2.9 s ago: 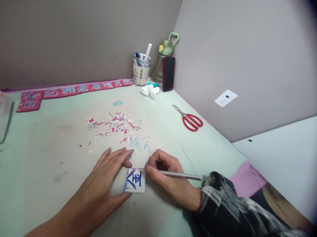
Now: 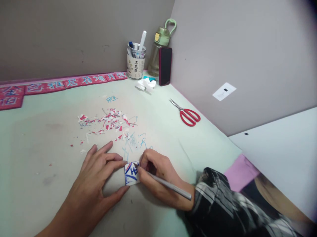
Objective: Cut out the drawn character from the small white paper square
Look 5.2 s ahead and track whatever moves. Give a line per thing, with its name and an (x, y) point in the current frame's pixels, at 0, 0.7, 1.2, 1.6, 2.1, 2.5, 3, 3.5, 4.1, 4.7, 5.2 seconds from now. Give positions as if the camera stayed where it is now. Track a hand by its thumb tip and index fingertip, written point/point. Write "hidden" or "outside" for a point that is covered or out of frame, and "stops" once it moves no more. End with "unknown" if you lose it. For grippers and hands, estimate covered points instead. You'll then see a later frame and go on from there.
silver craft knife: (162, 182) (162, 182) (162, 184) (161, 184) (161, 186) (160, 188) (160, 192) (159, 193) (161, 183) stops
left hand: (125, 180)/(126, 165) (124, 179)/(127, 166) (126, 180)/(127, 166) (126, 181)/(126, 167) (125, 181)/(126, 167) (126, 180)/(127, 167) (126, 180)/(126, 166) (126, 180)/(126, 167) (125, 181)/(126, 166) (122, 178)/(122, 169) (121, 170)/(122, 170)
right hand: (142, 169)/(146, 173) (140, 171)/(146, 174) (139, 173)/(145, 176) (139, 174)/(144, 177) (137, 175)/(144, 179) (138, 177)/(144, 181) (137, 180)/(144, 182) (137, 181)/(143, 184) (139, 176)/(144, 179) (138, 177)/(144, 179) (139, 174)/(145, 177)

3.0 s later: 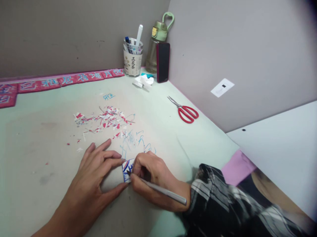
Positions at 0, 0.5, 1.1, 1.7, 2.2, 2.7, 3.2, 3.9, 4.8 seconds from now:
silver craft knife: (157, 188) (156, 189) (158, 179) (158, 180) (158, 180) (158, 181) (157, 181) (159, 180) (157, 186)
left hand: (124, 177)/(124, 164) (123, 178)/(124, 165) (123, 178)/(124, 164) (119, 175)/(119, 166) (119, 168)/(120, 168) (116, 162)/(117, 161) (116, 164)/(119, 163) (127, 182)/(120, 167) (123, 181)/(120, 166)
right hand: (134, 177)/(141, 179) (134, 178)/(140, 181) (136, 173)/(142, 176) (135, 174)/(142, 176) (137, 171)/(142, 174) (137, 171)/(142, 173) (137, 171)/(141, 174) (137, 173)/(142, 175) (135, 175)/(142, 177)

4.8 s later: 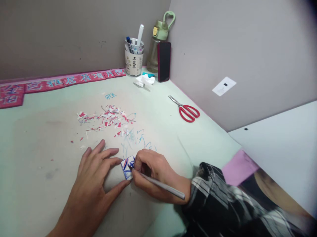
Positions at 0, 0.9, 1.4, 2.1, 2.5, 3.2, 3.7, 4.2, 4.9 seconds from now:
silver craft knife: (157, 182) (157, 187) (157, 184) (160, 185) (160, 186) (160, 189) (161, 187) (160, 184) (160, 184)
left hand: (124, 178)/(121, 163) (125, 177)/(121, 163) (122, 177)/(116, 173) (120, 177)/(114, 181) (121, 176)/(112, 179) (120, 177)/(110, 180) (121, 177)/(113, 180) (118, 176)/(124, 174) (97, 167)/(102, 160)
right hand: (136, 172)/(142, 174) (136, 176)/(141, 179) (135, 178)/(140, 181) (138, 178)/(144, 182) (139, 180)/(145, 182) (139, 181)/(145, 184) (139, 179)/(146, 182) stops

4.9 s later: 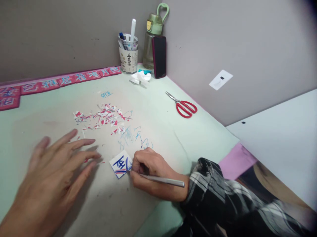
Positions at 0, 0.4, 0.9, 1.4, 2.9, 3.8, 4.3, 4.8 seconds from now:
white paper square with blue character: (121, 164) (121, 164) (121, 164) (121, 164) (121, 164) (119, 170) stops
silver craft knife: (155, 178) (160, 164) (158, 176) (157, 175) (156, 184) (157, 181) (159, 192) (152, 217)
left hand: (93, 164)/(98, 157) (118, 174)/(113, 156) (118, 174)/(113, 158) (117, 174)/(114, 157) (117, 172)/(116, 159) (115, 177)/(112, 160) (121, 174)/(113, 166) (122, 174)/(113, 167)
right hand: (133, 173)/(140, 176) (134, 168)/(141, 168) (136, 172)/(144, 174) (134, 172)/(142, 175) (135, 176)/(139, 180) (135, 175)/(142, 178) (136, 171)/(141, 179) (129, 185)/(134, 194)

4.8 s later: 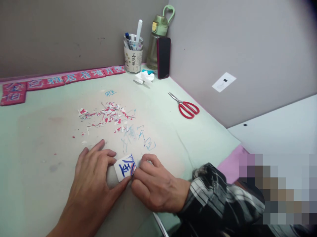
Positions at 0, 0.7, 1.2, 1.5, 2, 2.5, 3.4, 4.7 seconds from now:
silver craft knife: (156, 214) (165, 184) (162, 186) (160, 200) (159, 206) (161, 201) (161, 197) (165, 162)
left hand: (125, 171)/(116, 164) (127, 170)/(116, 165) (128, 170)/(115, 165) (128, 172)/(115, 165) (127, 172)/(114, 165) (126, 161)/(132, 163) (86, 156)/(88, 158) (116, 176)/(117, 156)
right hand: (133, 182)/(138, 192) (143, 166)/(149, 175) (141, 168)/(146, 176) (139, 173)/(143, 185) (134, 178)/(140, 187) (138, 173)/(141, 186) (139, 172)/(145, 185) (142, 160)/(147, 161)

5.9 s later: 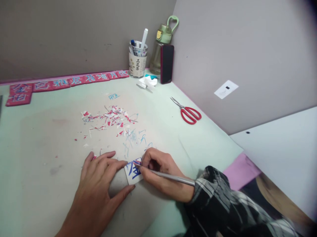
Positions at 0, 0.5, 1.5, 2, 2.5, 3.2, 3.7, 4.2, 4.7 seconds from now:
silver craft knife: (165, 175) (164, 179) (163, 182) (163, 184) (163, 186) (162, 188) (162, 187) (162, 191) (163, 193)
left hand: (131, 182)/(127, 166) (131, 181)/(127, 166) (130, 181)/(127, 168) (130, 181)/(127, 168) (130, 181)/(127, 168) (131, 181)/(125, 169) (126, 182)/(127, 154) (127, 180)/(129, 157) (127, 178)/(122, 158)
right hand: (142, 170)/(148, 172) (143, 172)/(147, 174) (141, 175)/(145, 177) (141, 176)/(145, 179) (141, 179)/(147, 181) (140, 182)/(146, 185) stops

